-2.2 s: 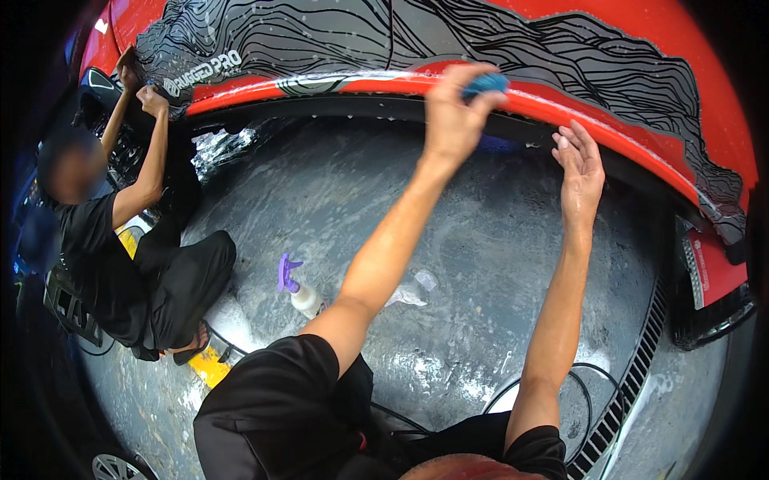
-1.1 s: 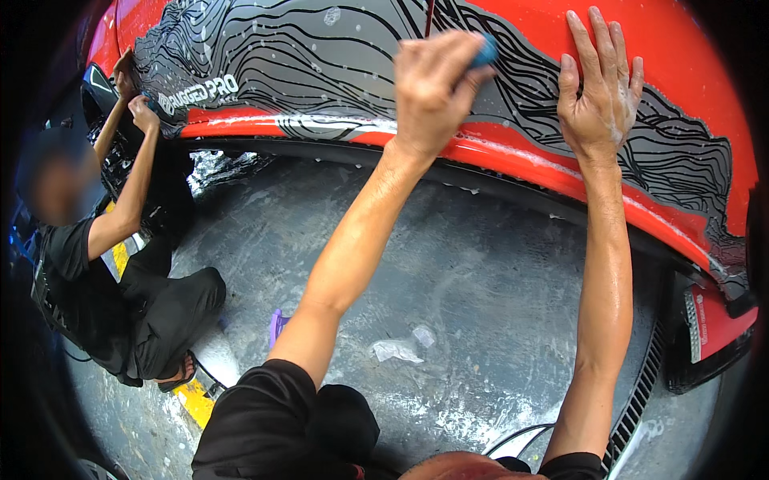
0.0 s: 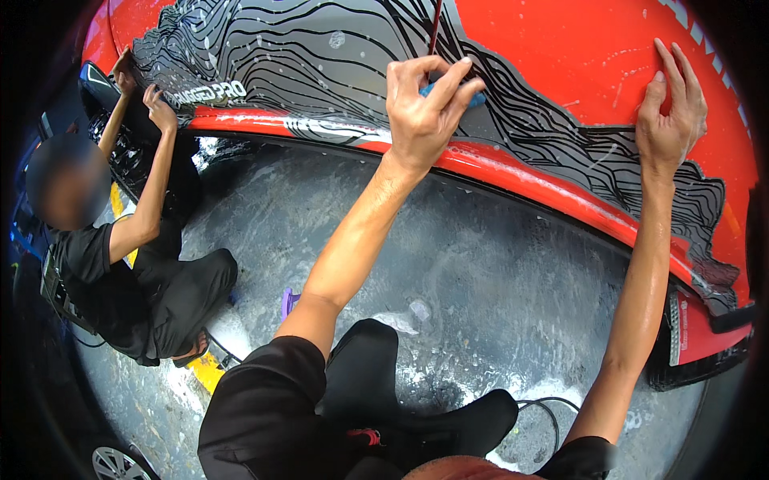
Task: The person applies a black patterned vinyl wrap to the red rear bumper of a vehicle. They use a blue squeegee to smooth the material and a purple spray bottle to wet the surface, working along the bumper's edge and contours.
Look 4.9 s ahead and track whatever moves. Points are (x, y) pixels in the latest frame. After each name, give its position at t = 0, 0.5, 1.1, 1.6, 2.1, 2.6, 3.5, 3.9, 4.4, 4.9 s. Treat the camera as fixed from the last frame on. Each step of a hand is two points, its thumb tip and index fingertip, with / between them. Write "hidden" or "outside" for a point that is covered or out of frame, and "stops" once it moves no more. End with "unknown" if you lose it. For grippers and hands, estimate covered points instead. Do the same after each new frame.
blue clay bar: (454, 95) (455, 93) (433, 70) (436, 66) (429, 56) (435, 43) (446, 71) (436, 16) (446, 19) (449, 26)
left hand: (476, 80)/(464, 62) (458, 96)/(472, 84) (450, 55)/(436, 41) (458, 62)/(453, 46) (450, 62)/(443, 47) (450, 50)/(446, 39) (454, 67)/(449, 58) (452, 25)/(444, 20) (456, 13)/(447, 11) (454, 17)/(445, 14)

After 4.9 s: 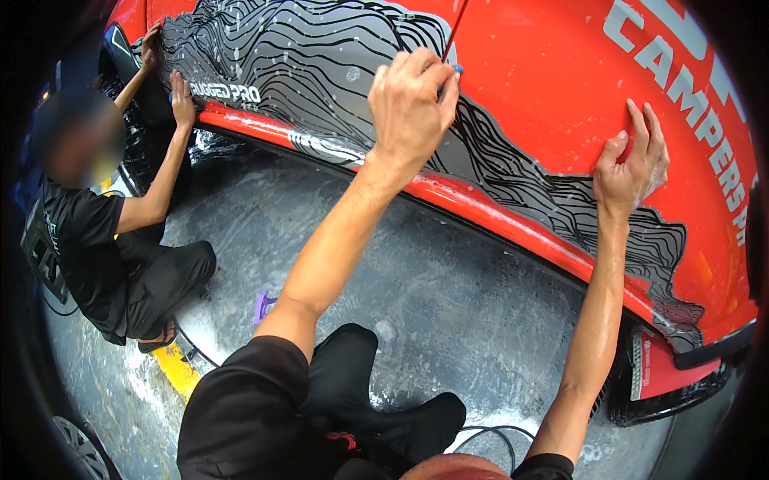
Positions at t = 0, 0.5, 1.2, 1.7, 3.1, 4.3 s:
blue clay bar: (448, 77) (445, 84) (439, 84) (422, 106) (454, 116) (473, 193)
left hand: (454, 70)/(447, 66) (454, 80)/(447, 76) (451, 79)/(444, 77) (438, 95)/(433, 90) (457, 112)/(453, 108) (479, 177)/(482, 188)

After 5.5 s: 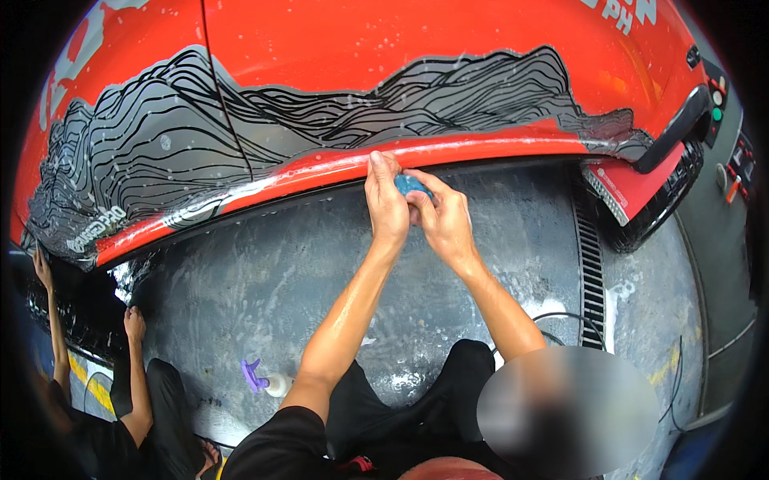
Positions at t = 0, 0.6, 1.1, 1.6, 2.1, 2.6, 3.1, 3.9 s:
blue clay bar: (411, 187) (452, 188) (458, 184) (457, 203) (444, 204) (457, 195) (460, 192) (449, 168)
left hand: (373, 151)/(397, 177) (461, 202)/(459, 164) (447, 195)/(448, 161) (453, 219)/(453, 193) (449, 213)/(450, 187) (456, 198)/(452, 175) (452, 191)/(450, 175) (429, 185)/(424, 159)
right hand: (404, 197)/(408, 169) (465, 163)/(436, 167) (463, 171)/(441, 172) (452, 195)/(461, 163) (460, 194)/(452, 158) (446, 211)/(453, 181) (452, 200)/(461, 185) (447, 160)/(456, 150)

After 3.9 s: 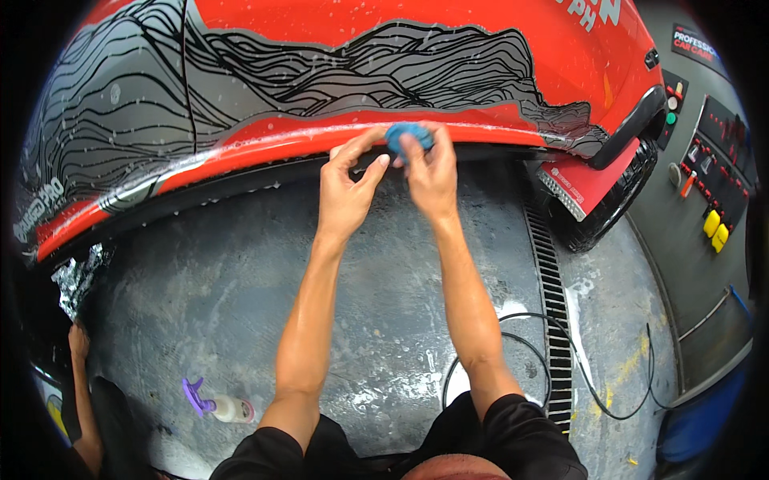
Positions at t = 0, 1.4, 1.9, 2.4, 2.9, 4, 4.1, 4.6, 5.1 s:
blue clay bar: (408, 139) (456, 72) (435, 83) (439, 73) (448, 68) (402, 78) (408, 78) (398, 83) (442, 63)
left hand: (387, 155)/(382, 128) outside outside outside unknown
right hand: (407, 128)/(415, 121) (443, 59)/(440, 73) (429, 65)/(431, 79) (436, 54)/(438, 66) (442, 48)/(443, 62) (397, 58)/(399, 71) (404, 54)/(404, 67) (394, 64)/(400, 77) (440, 46)/(443, 58)

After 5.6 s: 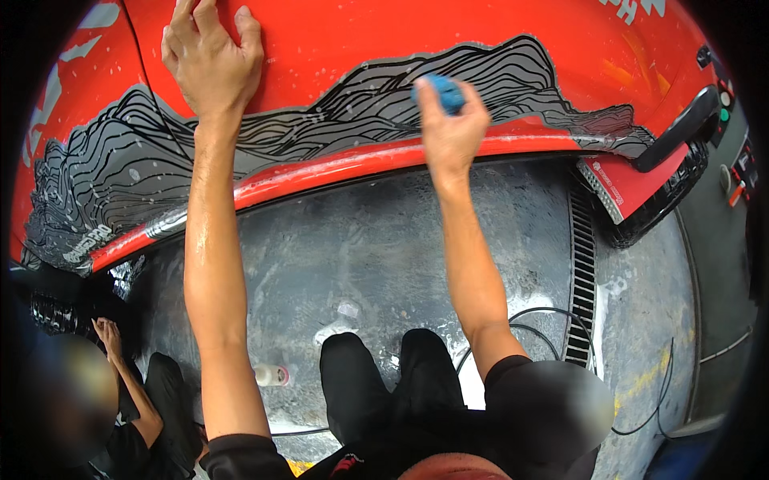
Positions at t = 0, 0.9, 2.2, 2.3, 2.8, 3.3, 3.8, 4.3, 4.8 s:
blue clay bar: (442, 95) (462, 79) (447, 69) (482, 58) (437, 68) (426, 88) (408, 101) (379, 115) (379, 114)
right hand: (441, 70)/(445, 82) (454, 58)/(457, 68) (440, 50)/(445, 56) (444, 46)/(449, 52) (424, 53)/(432, 59) (397, 80)/(410, 86) (372, 91)/(382, 97) (366, 96)/(374, 106) (369, 95)/(374, 105)

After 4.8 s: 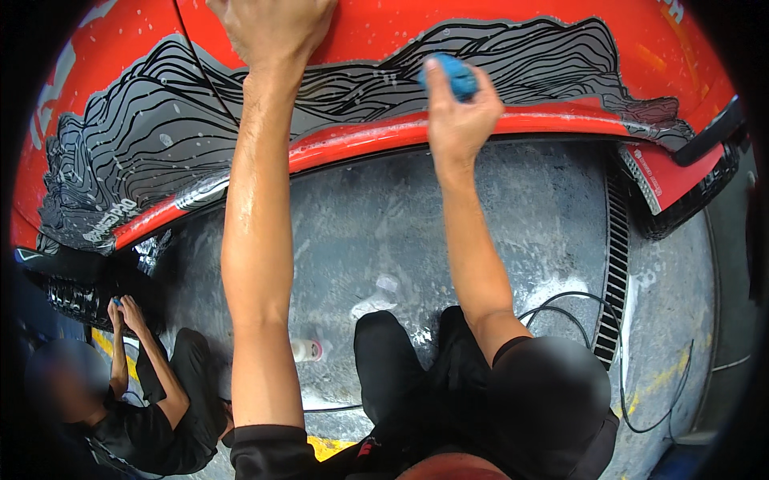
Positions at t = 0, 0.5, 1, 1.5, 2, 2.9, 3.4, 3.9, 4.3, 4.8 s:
blue clay bar: (452, 77) (456, 74) (445, 84) (425, 95) (484, 204) (574, 72) (571, 78) (560, 84) (561, 83) (540, 91)
right hand: (443, 56)/(446, 67) (422, 61)/(430, 70) (420, 70)/(429, 78) (418, 75)/(426, 82) (482, 195)/(480, 191) (551, 67)/(574, 61) (546, 70)/(555, 70) (530, 68)/(538, 70) (535, 65)/(541, 67) (517, 76)/(521, 78)

